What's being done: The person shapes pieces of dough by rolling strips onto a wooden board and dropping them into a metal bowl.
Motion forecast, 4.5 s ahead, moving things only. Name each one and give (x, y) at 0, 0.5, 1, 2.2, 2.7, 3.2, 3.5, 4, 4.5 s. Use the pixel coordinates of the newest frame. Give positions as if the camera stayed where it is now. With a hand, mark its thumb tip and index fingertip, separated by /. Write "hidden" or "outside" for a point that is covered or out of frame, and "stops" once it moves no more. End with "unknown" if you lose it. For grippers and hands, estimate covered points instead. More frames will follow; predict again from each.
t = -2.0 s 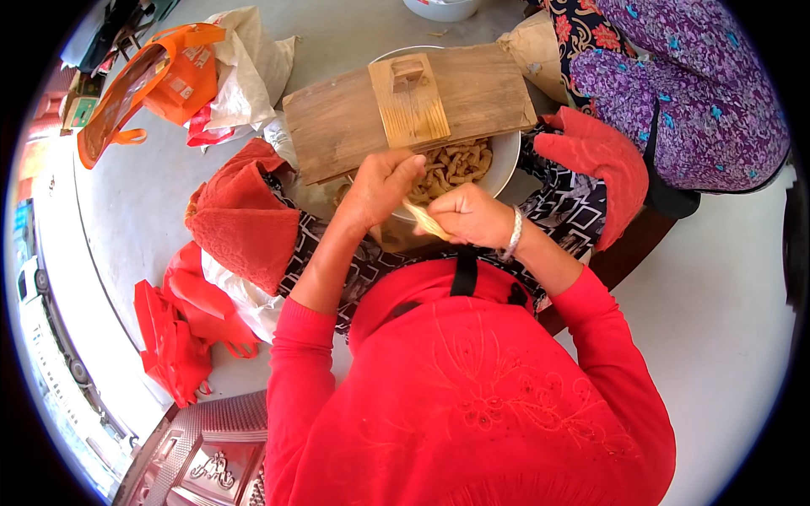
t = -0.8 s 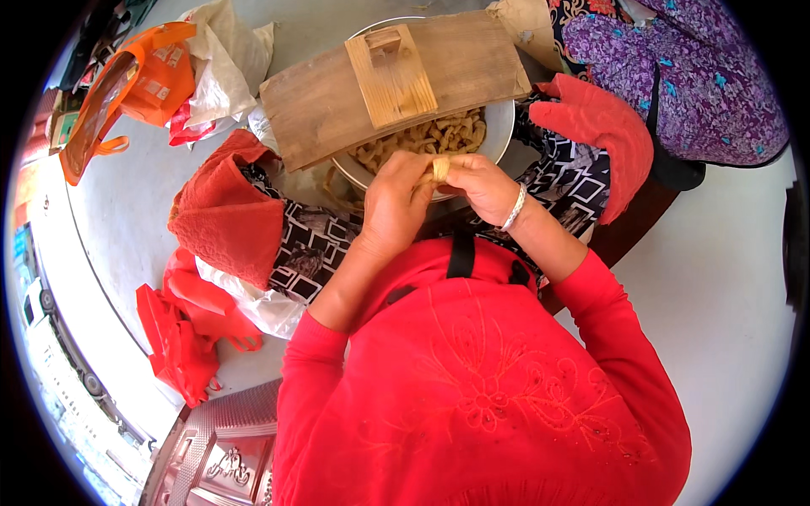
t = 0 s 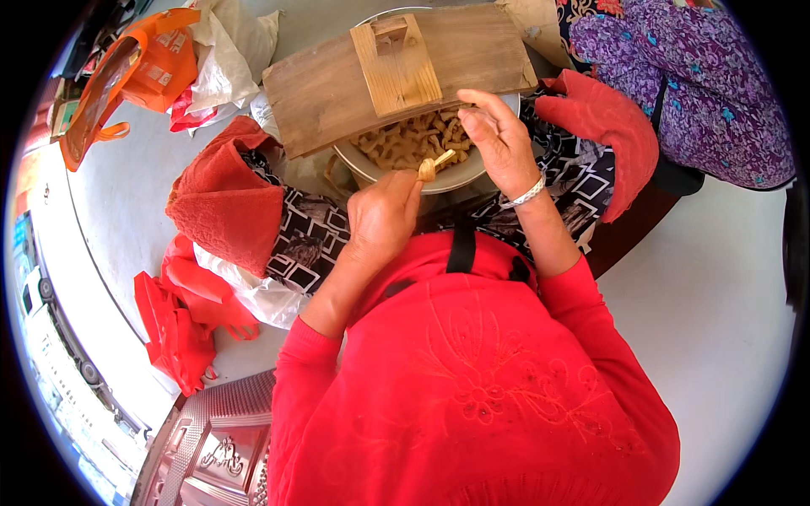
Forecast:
long pale yellow dough strip: (429, 168) (435, 169) (422, 124) (417, 211) (452, 163) (431, 173) (434, 179) (435, 154) (428, 191)
left hand: (418, 184)/(416, 177) (418, 183)/(411, 196) (402, 129)/(406, 142) (410, 145)/(408, 169) (458, 196)/(465, 193) (434, 194)/(443, 204) (425, 189)/(423, 188) (431, 184)/(439, 194) (429, 207)/(420, 155)
right hand: (460, 121)/(453, 112) (460, 148)/(469, 160) (443, 109)/(437, 114) (427, 210)/(412, 221) (455, 169)/(453, 155) (435, 158)/(440, 153) (436, 175)/(448, 179) (453, 159)/(419, 151) (452, 197)/(450, 197)

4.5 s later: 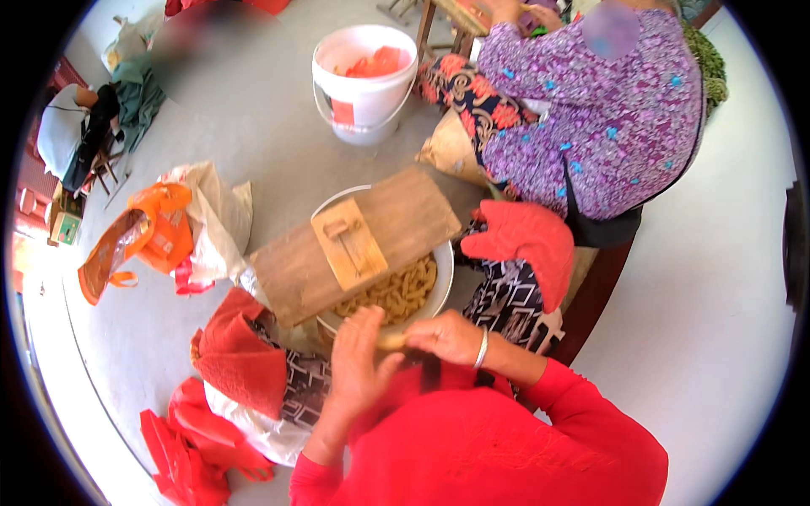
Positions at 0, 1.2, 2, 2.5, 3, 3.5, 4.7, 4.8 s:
long pale yellow dough strip: (392, 340) (398, 302) (394, 318) (385, 306) (357, 260) (372, 298) (405, 311) (403, 313)
left hand: (395, 352)/(379, 316) (391, 315)/(389, 306) (381, 332)/(387, 336) (368, 315)/(368, 314) (335, 266)/(340, 270) (365, 303)/(363, 307) (390, 320)/(391, 308) (389, 322)/(392, 307)
right hand: (411, 340)/(411, 340) (395, 301)/(398, 303) (402, 299)/(400, 297) (406, 301)/(417, 304) (387, 252)/(401, 256) (378, 301)/(379, 267) (398, 311)/(394, 320) (399, 312)/(389, 320)

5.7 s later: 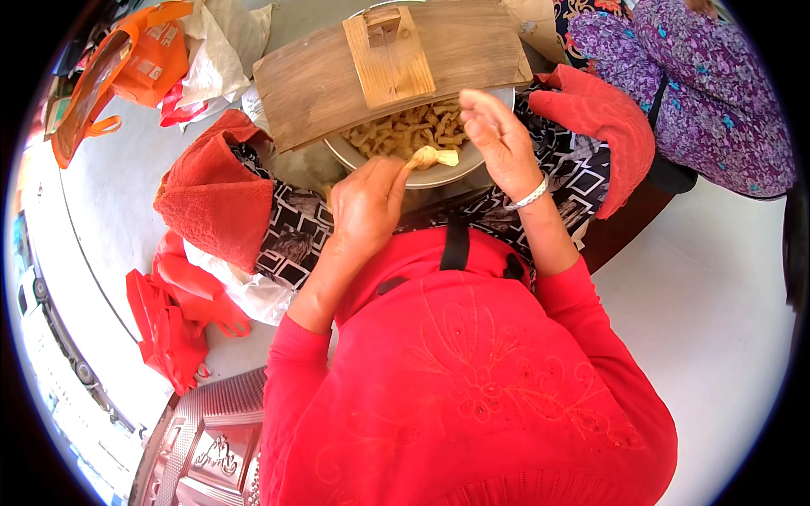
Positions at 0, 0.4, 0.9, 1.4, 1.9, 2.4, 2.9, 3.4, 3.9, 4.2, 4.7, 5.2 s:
long pale yellow dough strip: (427, 158) (429, 134) (363, 79) (393, 95) (433, 119) (441, 154) (434, 145) (433, 157) (419, 115) (390, 83) (416, 118) (447, 163)
left hand: (404, 171)/(399, 168) (402, 142)/(404, 149) (353, 83)/(347, 86) (419, 136)/(419, 147) (437, 146)/(448, 134) (424, 161)/(427, 147) (426, 150)/(429, 140) (412, 168)/(412, 163) (400, 121)/(403, 121) (368, 84)/(371, 87) (405, 118)/(407, 121) (428, 158)/(438, 161)
right hand: (469, 123)/(462, 105) (453, 134)/(470, 152) (431, 90)/(447, 98) (420, 122)/(442, 133) (434, 114)/(423, 102) (432, 151)/(427, 160) (434, 157)/(432, 152) (476, 110)/(460, 95) (440, 104)/(433, 107) (421, 76)/(419, 79) (408, 105)/(409, 95) (433, 164)/(414, 160)

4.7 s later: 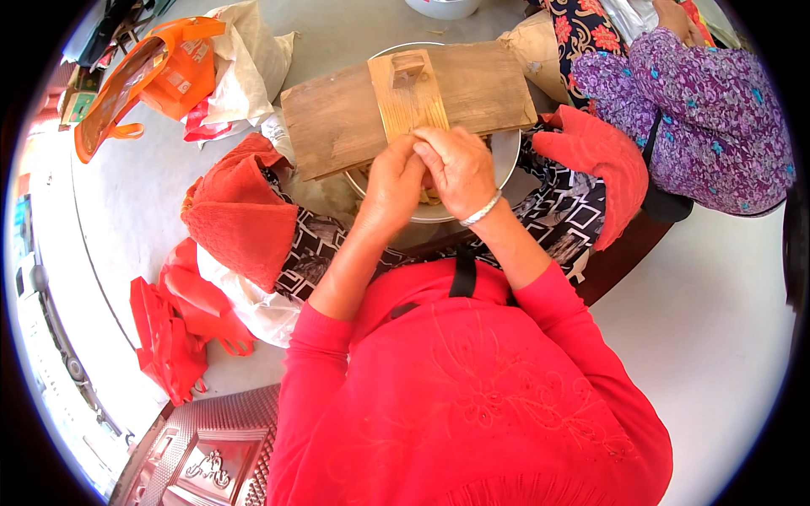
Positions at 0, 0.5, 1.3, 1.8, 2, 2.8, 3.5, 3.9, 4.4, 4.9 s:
long pale yellow dough strip: (433, 155) (460, 197) (451, 217) (456, 180) (441, 186) (448, 182) (439, 166) (427, 143) (388, 114) (433, 196)
left hand: (423, 154)/(424, 157) (443, 191)/(452, 195) (442, 223)/(448, 195) (437, 191)/(446, 201) (424, 207)/(424, 204) (422, 187)/(421, 182) (429, 171)/(426, 172) (405, 148)/(409, 151) (376, 117)/(370, 119) (422, 169)/(415, 178)
right hand: (426, 142)/(428, 133) (447, 197)/(430, 193) (449, 212)/(432, 217) (459, 165)/(456, 159) (472, 157)/(467, 139) (469, 191)/(485, 191) (449, 159)/(444, 162) (455, 132)/(446, 135) (436, 116)/(438, 114) (437, 174)/(445, 180)

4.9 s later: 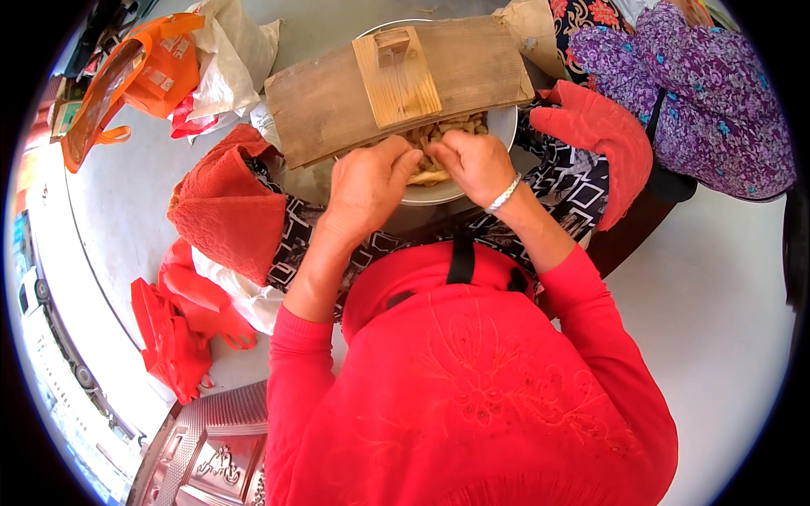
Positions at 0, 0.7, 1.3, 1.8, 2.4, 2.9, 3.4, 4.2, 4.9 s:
long pale yellow dough strip: (427, 178) (427, 198) (426, 177) (427, 184) (429, 158) (415, 126) (386, 101) (421, 231) (398, 200)
left hand: (413, 151)/(406, 160) (424, 215)/(424, 213) (426, 189)/(416, 176) (405, 196)/(404, 189) (411, 160)/(408, 166) (391, 130)/(397, 133) (374, 98)/(366, 104) (406, 165)/(418, 186) (392, 211)/(393, 198)
right hand: (429, 154)/(439, 161) (427, 199)/(441, 198) (426, 191)/(420, 184) (464, 147)/(458, 128) (447, 151)/(437, 149) (441, 113)/(433, 115) (431, 91)/(434, 91) (412, 228)/(387, 231) (397, 201)/(398, 202)

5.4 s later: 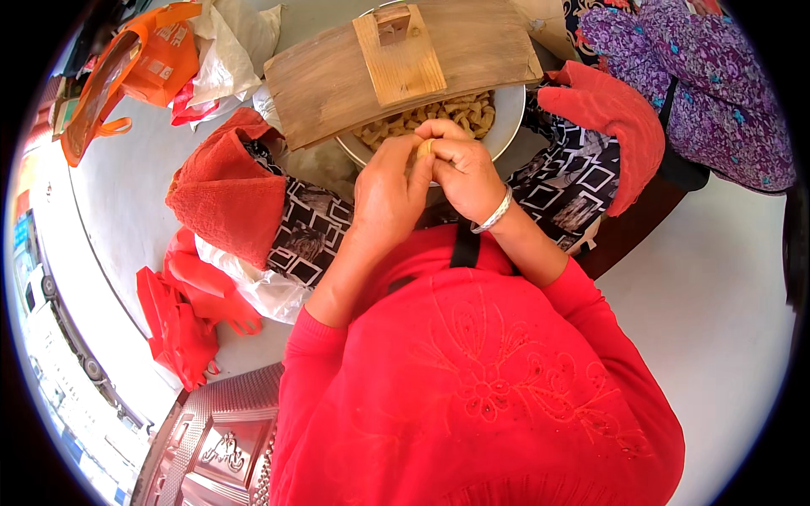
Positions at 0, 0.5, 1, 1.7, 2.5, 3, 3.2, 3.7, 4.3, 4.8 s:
long pale yellow dough strip: (424, 149) (423, 152) (434, 128) (403, 82) (424, 147) (421, 131) (423, 128) (418, 157) (424, 164) (442, 154)
left hand: (422, 153)/(419, 137) (411, 168)/(408, 159) (413, 141)/(409, 143) (379, 81)/(381, 89) (407, 120)/(398, 131) (428, 148)/(435, 142) (428, 153)/(435, 157) (428, 182)/(431, 189) (419, 176)/(424, 143) (425, 169)/(432, 177)
right hand: (425, 162)/(419, 158) (451, 112)/(440, 104) (459, 119)/(461, 128) (426, 75)/(425, 71) (431, 121)/(446, 122) (422, 127)/(411, 108) (432, 133)/(417, 110) (426, 147)/(425, 143) (422, 166)/(414, 177) (458, 138)/(455, 135)

